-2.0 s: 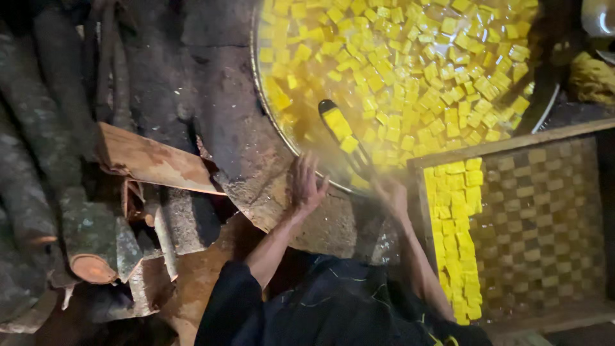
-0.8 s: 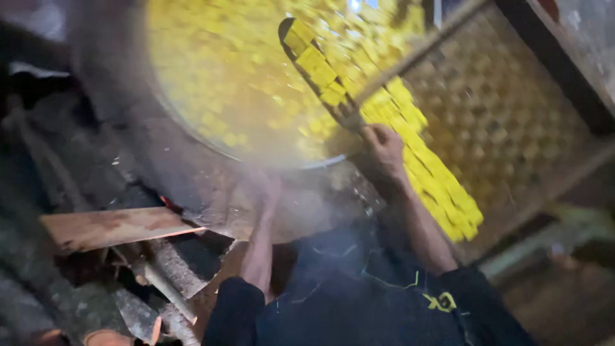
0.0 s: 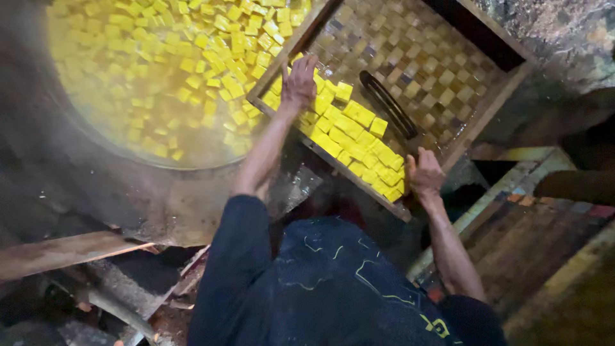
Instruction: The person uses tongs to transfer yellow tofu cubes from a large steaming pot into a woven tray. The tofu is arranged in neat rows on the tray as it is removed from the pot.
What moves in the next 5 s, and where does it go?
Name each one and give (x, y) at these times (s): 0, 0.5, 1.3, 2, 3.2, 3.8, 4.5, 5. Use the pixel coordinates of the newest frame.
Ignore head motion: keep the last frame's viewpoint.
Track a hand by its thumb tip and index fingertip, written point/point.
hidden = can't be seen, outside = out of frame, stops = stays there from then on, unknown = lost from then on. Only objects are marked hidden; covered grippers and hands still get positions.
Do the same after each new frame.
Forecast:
long black slotted spatula: (394, 111) (393, 129) (229, 129) (181, 114) (207, 100) (189, 96) (391, 134) (456, 170)
row of yellow tofu cubes: (357, 111) (360, 114) (333, 94) hidden hidden hidden hidden hidden
row of yellow tofu cubes: hidden hidden hidden (153, 99) (184, 80) (162, 75) (374, 106) (413, 152)
left hand: (313, 77)/(314, 52) (295, 77)/(308, 57) (220, 160)/(194, 149) (213, 161)/(187, 152) (216, 164)/(191, 156) (214, 163)/(187, 155) (277, 146)/(259, 129) (369, 142)/(364, 123)
right hand: (408, 156)/(420, 148) (407, 166)/(413, 156) (260, 141)/(270, 140) (203, 125)/(214, 129) (230, 118)/(240, 120) (212, 115)/(221, 117) (422, 173)/(424, 169) (476, 208)/(488, 206)

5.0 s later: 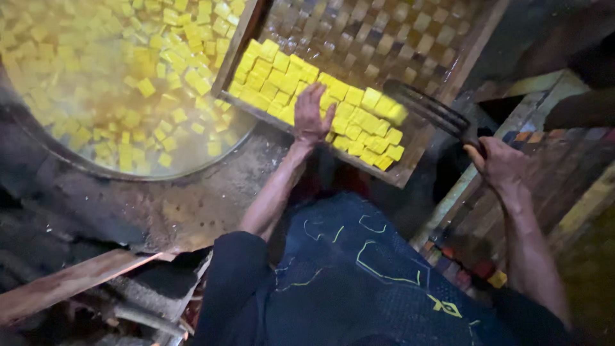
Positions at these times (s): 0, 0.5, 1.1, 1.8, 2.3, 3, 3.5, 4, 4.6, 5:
long black slotted spatula: (437, 113) (440, 127) (366, 69) (189, 112) (165, 105) (164, 125) (199, 87) (463, 134) (474, 134) (476, 132)
row of yellow tofu cubes: (382, 105) (384, 102) (362, 109) (327, 120) (327, 120) (327, 120) hidden hidden hidden hidden
yellow tofu cube: hidden hidden hidden hidden hidden (142, 120) (174, 69) (461, 101) (469, 101) (472, 101)
left hand: (334, 105)/(323, 85) (380, 100)/(388, 93) (204, 145)/(186, 134) (202, 159)/(178, 155) (204, 160)/(179, 154) (199, 162)/(173, 155) (212, 156)/(194, 152) (425, 106)/(425, 91) (424, 107)/(435, 93) (417, 106)/(425, 98)
right hand: (465, 150)/(479, 144) (463, 165)/(477, 162) (398, 123)/(403, 122) (214, 124)/(228, 125) (195, 116)/(208, 116) (191, 135)/(205, 136) (256, 118)/(259, 115) (466, 184)/(464, 184) (483, 179)/(479, 182) (484, 177)/(480, 180)

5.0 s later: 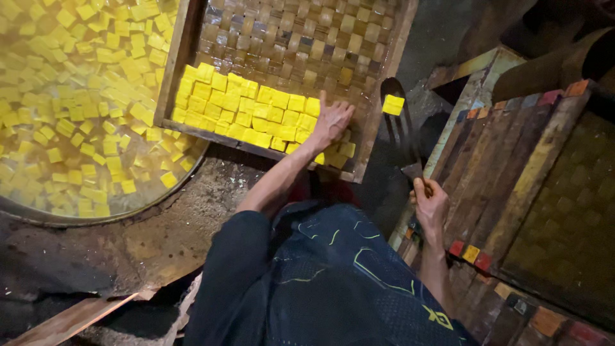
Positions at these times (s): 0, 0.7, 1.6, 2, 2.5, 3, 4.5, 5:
long black slotted spatula: (403, 135) (401, 136) (161, 173) (137, 167) (95, 170) (141, 167) (142, 151) (83, 143)
yellow tofu cube: (393, 105) (358, 136) stops
row of yellow tofu cubes: hidden hidden hidden hidden hidden (152, 149) (148, 134) (94, 121)
left hand: (346, 115)/(352, 107) (312, 106)/(313, 95) (154, 214)/(129, 217) (148, 218)/(124, 221) (147, 218)/(124, 219) (146, 219)/(123, 221) (149, 220)/(127, 222) (158, 217)/(135, 220)
right hand: (417, 179)/(415, 181) (415, 178)/(427, 175) (189, 175)/(205, 167) (161, 174)/(175, 168) (122, 175)/(136, 173) (175, 176)/(186, 169) (164, 161)/(180, 155) (132, 163)/(142, 162)

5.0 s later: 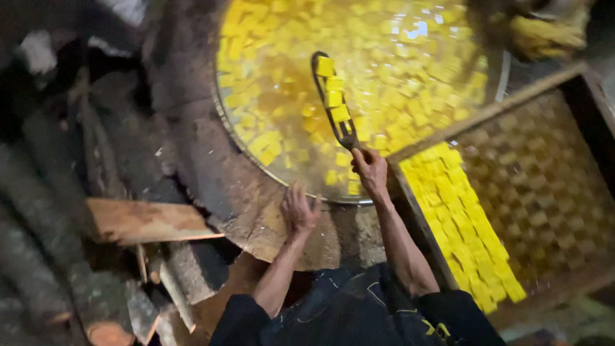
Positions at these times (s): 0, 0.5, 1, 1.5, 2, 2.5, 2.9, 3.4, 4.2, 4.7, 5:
long black slotted spatula: (337, 110) (498, 187) (498, 182) (557, 189) (495, 195) (346, 161) (344, 160) (324, 144) (303, 123) (323, 134) (331, 137)
row of yellow tofu cubes: (333, 91) (487, 159) (465, 148) stops
row of yellow tofu cubes: hidden hidden hidden hidden hidden hidden hidden (311, 125) (291, 103) (319, 123) (324, 122)
left hand: (318, 195)/(301, 182) (406, 156)/(404, 137) (445, 133)/(455, 116) (438, 142)/(468, 133) (377, 166)/(387, 149) (306, 176)/(294, 161) stops
right hand: (354, 151)/(353, 153) (504, 229)/(516, 227) (493, 237)/(504, 223) (516, 247)/(528, 237) (503, 246)/(515, 232) (376, 187)/(383, 188) (363, 178)/(371, 178) (345, 168)/(353, 167) (323, 145)/(327, 150) (347, 163)/(351, 163) (343, 154)/(349, 158)

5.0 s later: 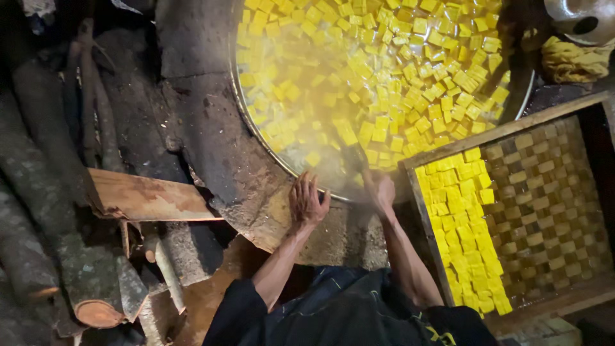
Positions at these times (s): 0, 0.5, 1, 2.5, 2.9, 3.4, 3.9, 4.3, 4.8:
long black slotted spatula: (354, 151) (344, 106) (509, 230) (375, 168) (347, 159) (346, 154) (325, 129) (319, 132) (342, 145)
row of yellow tofu cubes: (345, 132) (335, 85) (492, 200) (484, 212) stops
left hand: (327, 191)/(314, 174) (327, 191)/(315, 175) (403, 192)/(404, 176) (328, 187)/(318, 169) stops
right hand: (364, 170)/(368, 175) (361, 151)/(361, 150) (519, 284)/(522, 280) (399, 214)/(399, 213) (362, 185)/(371, 187) (361, 180)/(370, 179) (342, 151)/(348, 157) (334, 153)/(338, 154) (365, 182)/(371, 179)

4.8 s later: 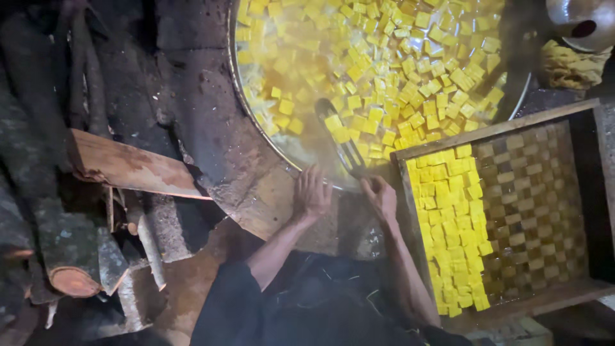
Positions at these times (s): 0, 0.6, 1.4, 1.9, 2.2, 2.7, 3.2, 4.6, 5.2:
long black slotted spatula: (344, 144) (340, 117) (522, 310) (525, 317) outside (529, 308) (354, 154) (512, 307) outside
row of yellow tofu cubes: (337, 128) (333, 92) (533, 293) (516, 297) (508, 289) (488, 266) (488, 266) hidden hidden
small bunch of yellow tofu cubes: hidden hidden hidden hidden hidden hidden hidden (540, 282) (496, 304)
left hand: (331, 185)/(322, 166) (331, 187)/(321, 170) (402, 209)/(403, 194) (482, 262)/(491, 250) (511, 296)/(528, 293) (424, 221)/(429, 206) (325, 175)/(315, 157) (438, 217)/(433, 214) (486, 304)/(502, 297)
right hand: (364, 183)/(370, 180) (354, 159)/(356, 158) outside outside outside outside (374, 186)/(376, 190) outside outside

